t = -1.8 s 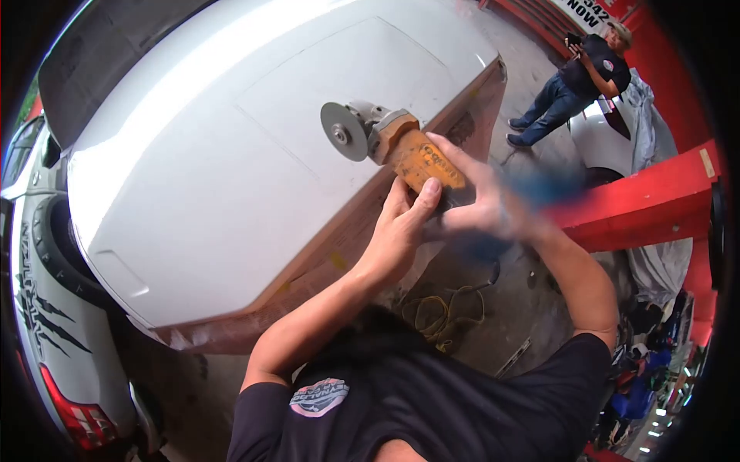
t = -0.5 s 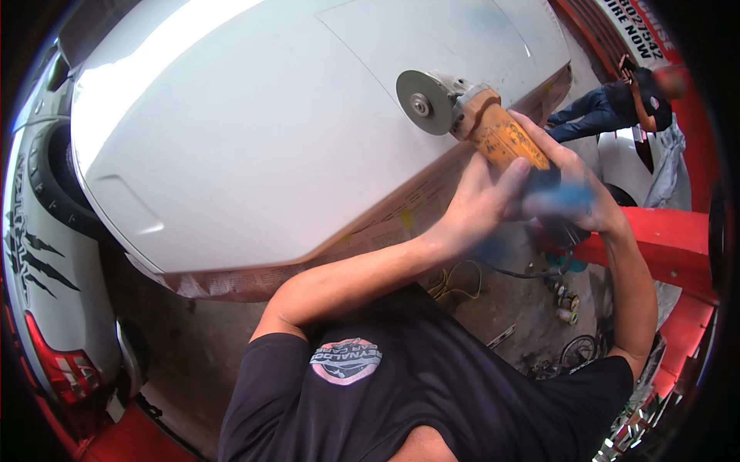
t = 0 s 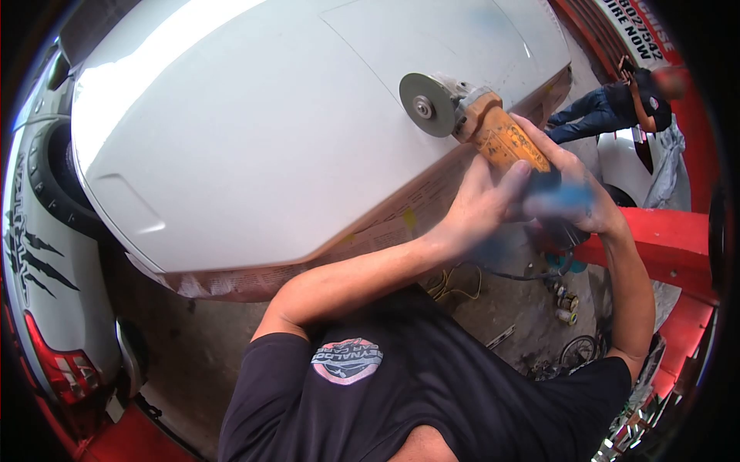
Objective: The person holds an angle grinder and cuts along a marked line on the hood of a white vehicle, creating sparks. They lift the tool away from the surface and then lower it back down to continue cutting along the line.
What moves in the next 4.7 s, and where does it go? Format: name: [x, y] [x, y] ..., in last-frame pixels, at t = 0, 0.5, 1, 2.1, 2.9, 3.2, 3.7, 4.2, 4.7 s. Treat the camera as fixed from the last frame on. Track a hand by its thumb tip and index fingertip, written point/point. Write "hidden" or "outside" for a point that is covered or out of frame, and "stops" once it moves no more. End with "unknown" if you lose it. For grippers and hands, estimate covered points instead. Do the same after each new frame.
orange angle grinder: [497, 136] [497, 135] [500, 136] [504, 138] [497, 128] [494, 123] [501, 137] [499, 130] [492, 117]
left hand: [524, 162]/[515, 151] [525, 164]/[518, 150] [524, 160]/[516, 160] [532, 162]/[537, 164] [527, 153]/[535, 162] [522, 144]/[526, 151] [532, 162]/[539, 167] [528, 155]/[534, 160] [520, 138]/[529, 146]
right hand: [532, 203]/[516, 116] [533, 205]/[515, 118] [534, 204]/[518, 116] [543, 207]/[519, 117] [540, 198]/[518, 110] [536, 192]/[515, 103] [544, 206]/[521, 117] [536, 197]/[519, 108] [531, 186]/[515, 98]

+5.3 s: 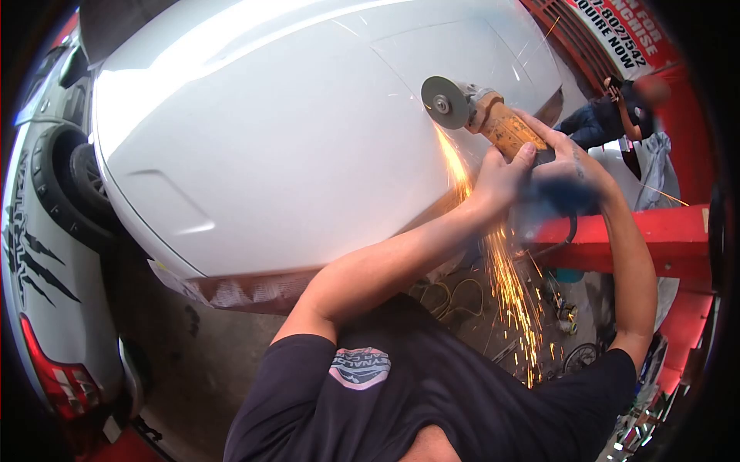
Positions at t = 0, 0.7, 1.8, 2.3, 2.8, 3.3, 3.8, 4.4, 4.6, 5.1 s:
orange angle grinder: [502, 126] [493, 112] [481, 93] [475, 83] [466, 74] [460, 63] [454, 56] [442, 46] [440, 45] [436, 41]
left hand: [523, 141]/[528, 148] [516, 127]/[519, 137] [504, 107]/[512, 118] [497, 97]/[503, 113] [491, 84]/[498, 98] [484, 73]/[491, 88] [479, 62]/[490, 79] [466, 50]/[482, 68] [464, 47]/[481, 64] [457, 43]/[478, 61]
right hand: [535, 176]/[516, 114] [530, 163]/[506, 101] [523, 141]/[495, 82] [517, 130]/[487, 70] [511, 118]/[480, 61] [505, 107]/[475, 54] [498, 94]/[468, 44] [484, 79]/[458, 34] [482, 78]/[455, 33] [476, 73]/[449, 30]

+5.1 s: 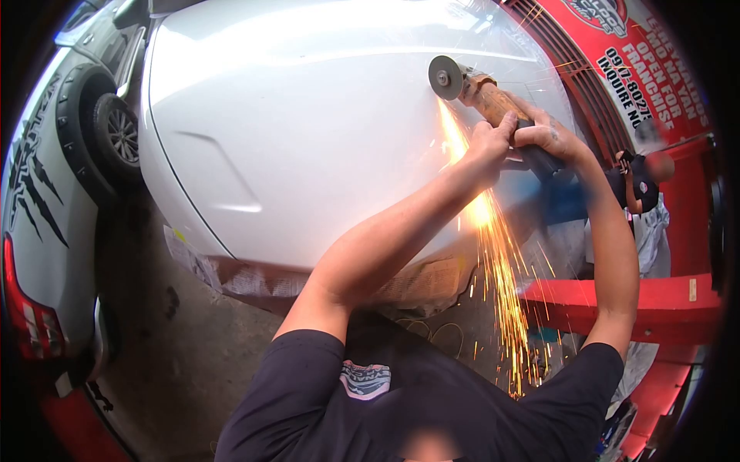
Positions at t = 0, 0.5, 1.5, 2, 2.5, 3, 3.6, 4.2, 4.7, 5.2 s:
orange angle grinder: [493, 102] [502, 121] [524, 172] [530, 191] [533, 203] [534, 209] [537, 214] [535, 207] [531, 195] [528, 181]
left hand: [511, 109]/[521, 127] [521, 130]/[528, 147] [541, 186]/[540, 195] [544, 207]/[538, 213] [547, 219]/[544, 224] [550, 227]/[545, 232] [552, 235]/[540, 225] [555, 229]/[543, 214] [547, 213]/[544, 216] [542, 200]/[539, 207]
right hand: [520, 138]/[504, 94] [530, 160]/[512, 112] [546, 218]/[536, 161] [548, 237]/[540, 181] [550, 249]/[540, 193] [550, 253]/[545, 195] [552, 264]/[545, 203] [551, 254]/[545, 194] [548, 243]/[540, 186] [548, 230]/[536, 174]

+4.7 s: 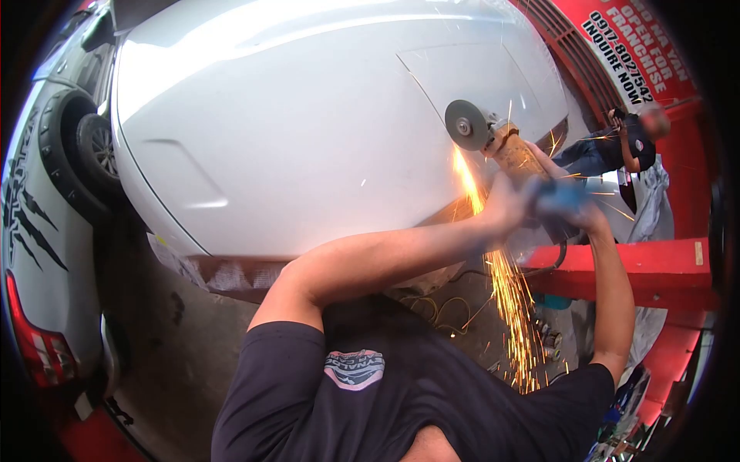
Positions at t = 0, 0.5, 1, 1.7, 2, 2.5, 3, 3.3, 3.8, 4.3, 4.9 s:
orange angle grinder: [517, 156] [511, 141] [502, 123] [507, 133] [513, 144] [498, 116] [487, 99] [481, 91] [475, 85] [496, 114] [483, 96]
left hand: [536, 174]/[534, 178] [529, 160]/[528, 168] [523, 143]/[522, 150] [528, 152]/[526, 156] [534, 162]/[533, 165] [516, 135]/[514, 141] [507, 115]/[506, 126] [498, 104]/[500, 118] [496, 98]/[501, 112] [519, 131]/[519, 138] [503, 113]/[503, 127]
right hand: [540, 207]/[526, 145] [538, 192]/[520, 133] [533, 172]/[514, 115] [536, 182]/[517, 125] [541, 197]/[522, 133] [528, 163]/[509, 105] [516, 144]/[498, 91] [510, 133]/[494, 82] [506, 127]/[488, 77] [527, 164]/[506, 104] [515, 141]/[501, 84]

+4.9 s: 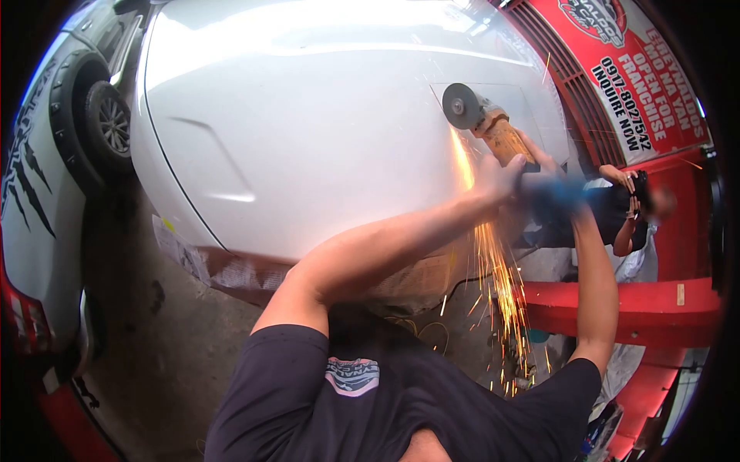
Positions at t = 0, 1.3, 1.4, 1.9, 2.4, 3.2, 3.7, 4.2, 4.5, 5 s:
orange angle grinder: [503, 139] [486, 106] [486, 105] [493, 116] [503, 139] [517, 175] [523, 194] [525, 205] [527, 211] [529, 217]
left hand: [518, 156]/[515, 167] [502, 118]/[503, 130] [502, 120]/[503, 131] [511, 131]/[511, 141] [519, 158]/[516, 166] [531, 192]/[525, 193] [538, 212]/[531, 208] [540, 227]/[525, 213] [538, 227]/[528, 226] [538, 235]/[530, 233]
right hand: [527, 183]/[520, 129] [511, 148]/[500, 106] [510, 149]/[498, 104] [515, 159]/[504, 109] [524, 184]/[517, 129] [535, 222]/[527, 164] [537, 238]/[532, 180] [535, 250]/[533, 192] [535, 256]/[533, 199] [538, 263]/[536, 205]

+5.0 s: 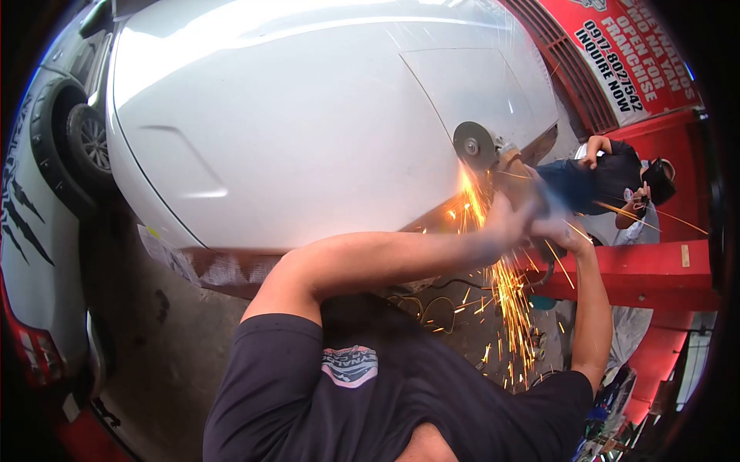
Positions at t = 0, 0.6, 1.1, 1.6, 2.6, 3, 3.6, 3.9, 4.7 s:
orange angle grinder: [519, 181] [514, 168] [515, 170] [518, 177] [506, 146] [499, 134] [490, 116] [483, 107] [471, 87]
left hand: [531, 199]/[522, 198] [526, 186]/[517, 183] [533, 192]/[516, 174] [530, 196]/[520, 194] [520, 165]/[512, 164] [515, 150]/[507, 148] [505, 134]/[496, 135] [499, 121]/[488, 125] [486, 101]/[480, 107]
right hand: [533, 229]/[525, 168] [527, 213]/[520, 153] [529, 215]/[521, 153] [530, 224]/[521, 163] [523, 193]/[514, 133] [520, 183]/[507, 127] [510, 163]/[498, 109] [503, 150]/[493, 97] [493, 127]/[479, 76]

